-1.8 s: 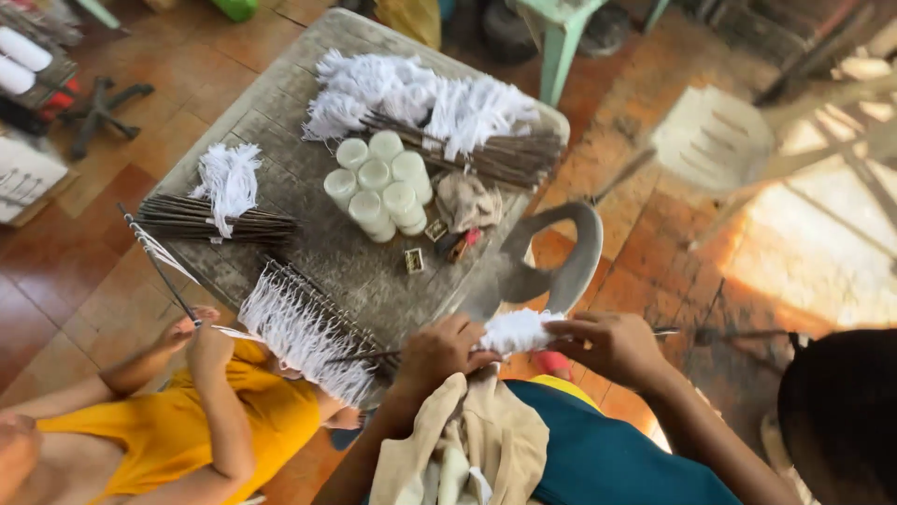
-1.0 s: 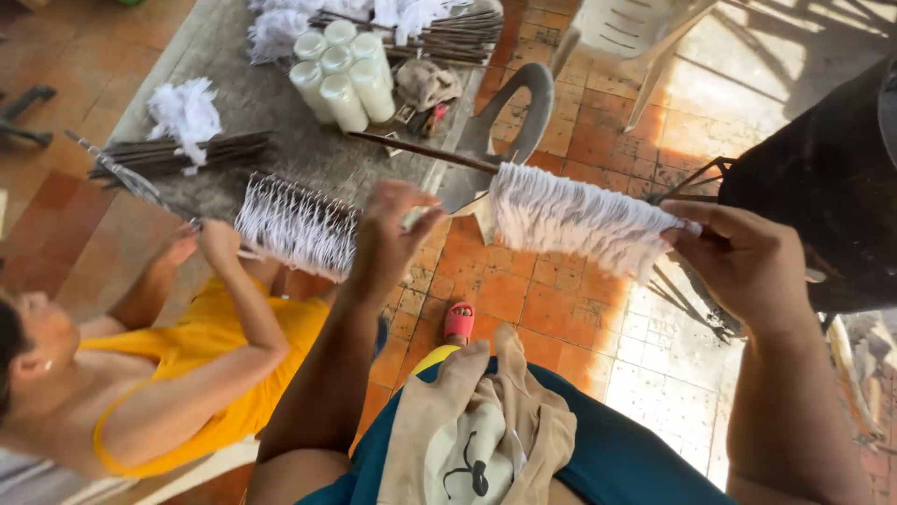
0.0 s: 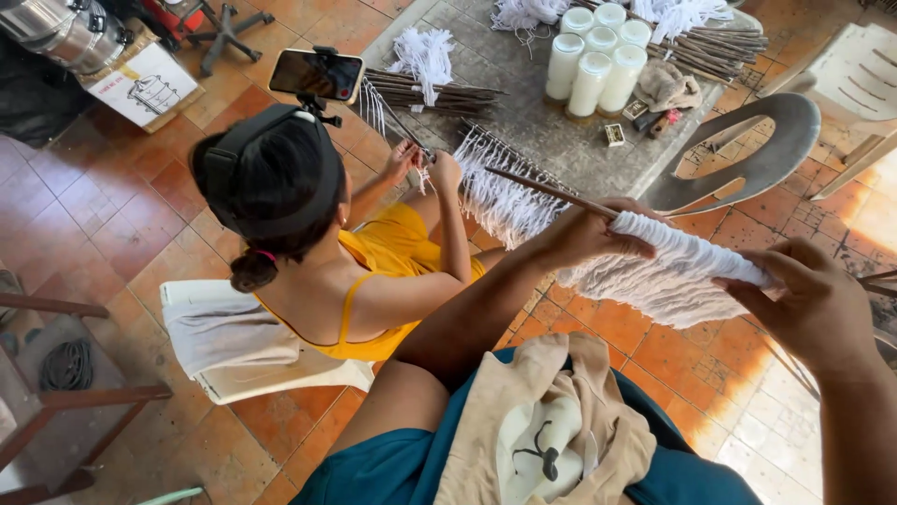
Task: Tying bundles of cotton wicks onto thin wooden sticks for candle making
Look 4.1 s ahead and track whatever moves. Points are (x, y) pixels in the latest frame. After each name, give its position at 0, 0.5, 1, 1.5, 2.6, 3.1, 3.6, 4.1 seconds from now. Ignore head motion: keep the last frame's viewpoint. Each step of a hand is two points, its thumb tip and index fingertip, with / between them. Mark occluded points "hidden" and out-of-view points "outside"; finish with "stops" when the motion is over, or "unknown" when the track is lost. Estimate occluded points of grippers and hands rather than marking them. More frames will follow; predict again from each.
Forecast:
wooden stick loaded with white wicks: (666, 261) (663, 273) (660, 274) (681, 290) (888, 393) outside outside outside
left hand: (650, 258)/(665, 227) (643, 264)/(656, 236) (640, 266)/(654, 240) (662, 272)/(689, 231) outside/(882, 301) outside outside outside
right hand: (725, 289)/(740, 257) (725, 300)/(744, 268) (726, 306)/(742, 271) (742, 325)/(761, 289) (883, 358)/(892, 339) outside outside outside

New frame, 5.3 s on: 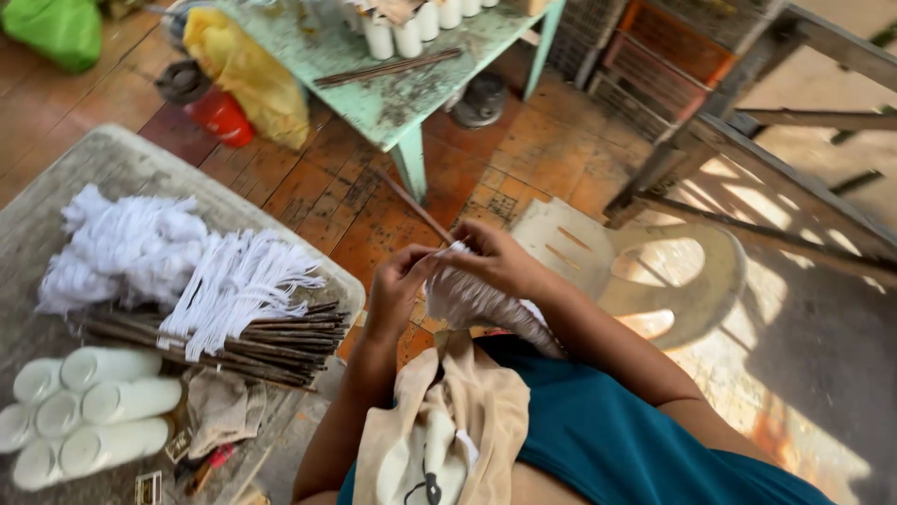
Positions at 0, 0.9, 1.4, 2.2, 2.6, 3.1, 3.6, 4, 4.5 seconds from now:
wooden stick loaded with white wicks: (476, 295) (464, 99) (402, 32) (382, 5) outside outside outside outside outside
left hand: (437, 256)/(443, 257) (428, 47)/(434, 59) outside outside outside outside outside outside outside
right hand: (447, 259)/(449, 249) (445, 67)/(448, 76) outside/(385, 2) outside outside outside outside outside outside

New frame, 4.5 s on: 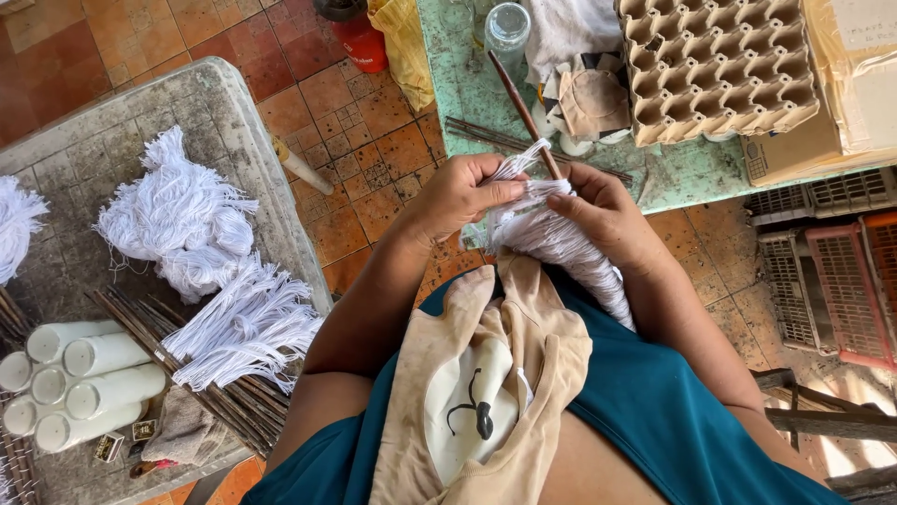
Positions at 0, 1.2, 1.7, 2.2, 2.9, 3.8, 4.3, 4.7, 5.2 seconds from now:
small bundle of white wicks: (519, 161) (521, 160) (522, 159) (526, 158) (528, 159) (528, 161) (529, 153) (519, 135) (523, 153)
left hand: (522, 189)/(523, 189) (523, 177)/(526, 177) (528, 172)/(524, 183) (535, 175)/(530, 182) (538, 184)/(530, 191) (539, 180)/(523, 195) (537, 173)/(529, 188) (521, 147)/(522, 162) (534, 179)/(532, 181)
right hand: (542, 200)/(539, 191) (531, 191)/(536, 185) (530, 196)/(536, 189) (531, 200)/(537, 197) (546, 187)/(548, 196) (542, 182)/(548, 185) (542, 182)/(547, 183) (572, 188)/(557, 166) (552, 197)/(548, 189)

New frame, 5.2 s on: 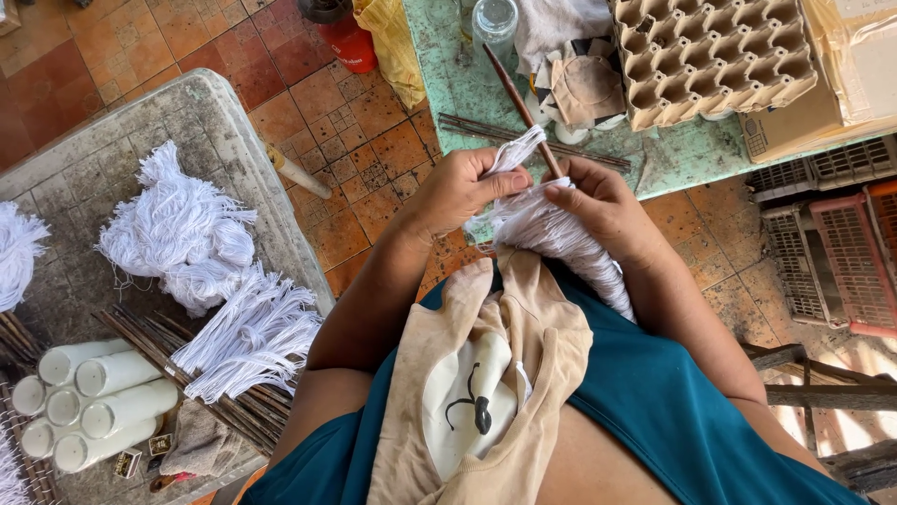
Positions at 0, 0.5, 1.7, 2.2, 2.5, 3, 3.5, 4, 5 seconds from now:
wooden stick loaded with white wicks: (563, 231) (565, 233) (569, 243) (571, 245) (572, 246) (572, 248) (579, 255) (610, 248) (703, 235)
small bundle of white wicks: (516, 150) (518, 154) (519, 146) (525, 154) (529, 152) (531, 155) (526, 139) (564, 143) (709, 133)
left hand: (528, 176)/(527, 177) (527, 187)/(525, 185) (521, 165)/(519, 185) (537, 188)/(529, 200) (539, 171)/(530, 193) (541, 178)/(522, 205) (523, 147)/(530, 157) (555, 159)/(554, 179) (508, 144)/(511, 140)
right hand: (548, 192)/(544, 184) (536, 194)/(542, 190) (543, 197)/(544, 199) (540, 197)/(543, 195) (540, 198)/(544, 195) (539, 198)/(544, 195) (551, 207)/(556, 209) (581, 195)/(580, 186) (732, 166)/(728, 114)

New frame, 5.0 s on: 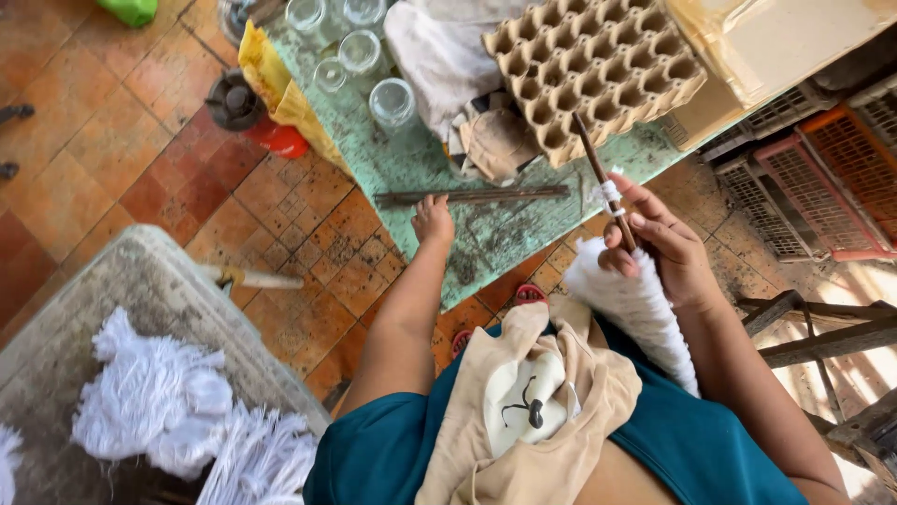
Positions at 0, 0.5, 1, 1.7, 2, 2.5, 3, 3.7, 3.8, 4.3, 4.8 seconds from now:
wooden stick loaded with white wicks: (634, 295) (651, 260) (629, 277) (465, 346) (442, 360) (438, 367) (448, 375) (397, 393) (385, 403) (355, 465) (369, 459)
thin wooden stick: hidden (470, 191) (450, 200) (10, 342) (102, 374) (132, 373) (166, 367) (304, 381) (291, 409) (260, 441) (173, 479)
small bundle of white wicks: (605, 196) (609, 180) (587, 183) (381, 291) (350, 326) (346, 330) (357, 337) (316, 381) (306, 391) (281, 477) (213, 472)
left hand: (445, 206)/(448, 200) (453, 189)/(453, 183) (438, 212)/(435, 203) (158, 307)/(157, 301) (89, 369)/(88, 366) (100, 376)/(101, 372) (147, 364)/(141, 360) outside outside outside outside
right hand: (637, 224)/(617, 174) (649, 195)/(626, 153) (618, 208)/(576, 159) (418, 293)/(357, 284) (378, 313)/(332, 318) (363, 312)/(329, 332) (367, 318)/(334, 336) (311, 351)/(285, 359) (299, 371)/(278, 380) (272, 461)/(258, 461) (296, 457)/(272, 443)

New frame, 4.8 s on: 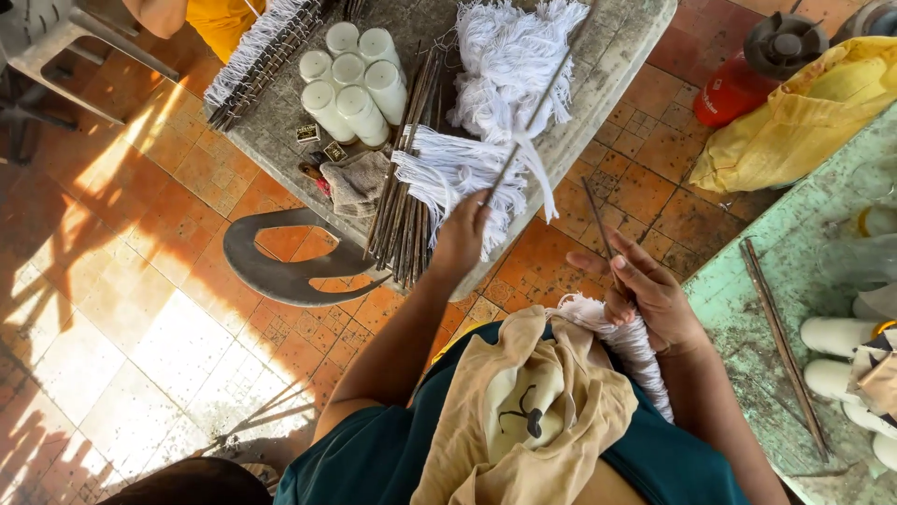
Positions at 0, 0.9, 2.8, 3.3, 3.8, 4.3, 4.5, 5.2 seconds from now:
wooden stick loaded with white wicks: (625, 330) (689, 379) hidden hidden hidden (687, 460) (713, 460) (702, 493)
left hand: (486, 213)/(487, 198) (645, 261)/(666, 237) unknown
right hand: (623, 260)/(607, 225) (708, 305)/(696, 289) unknown

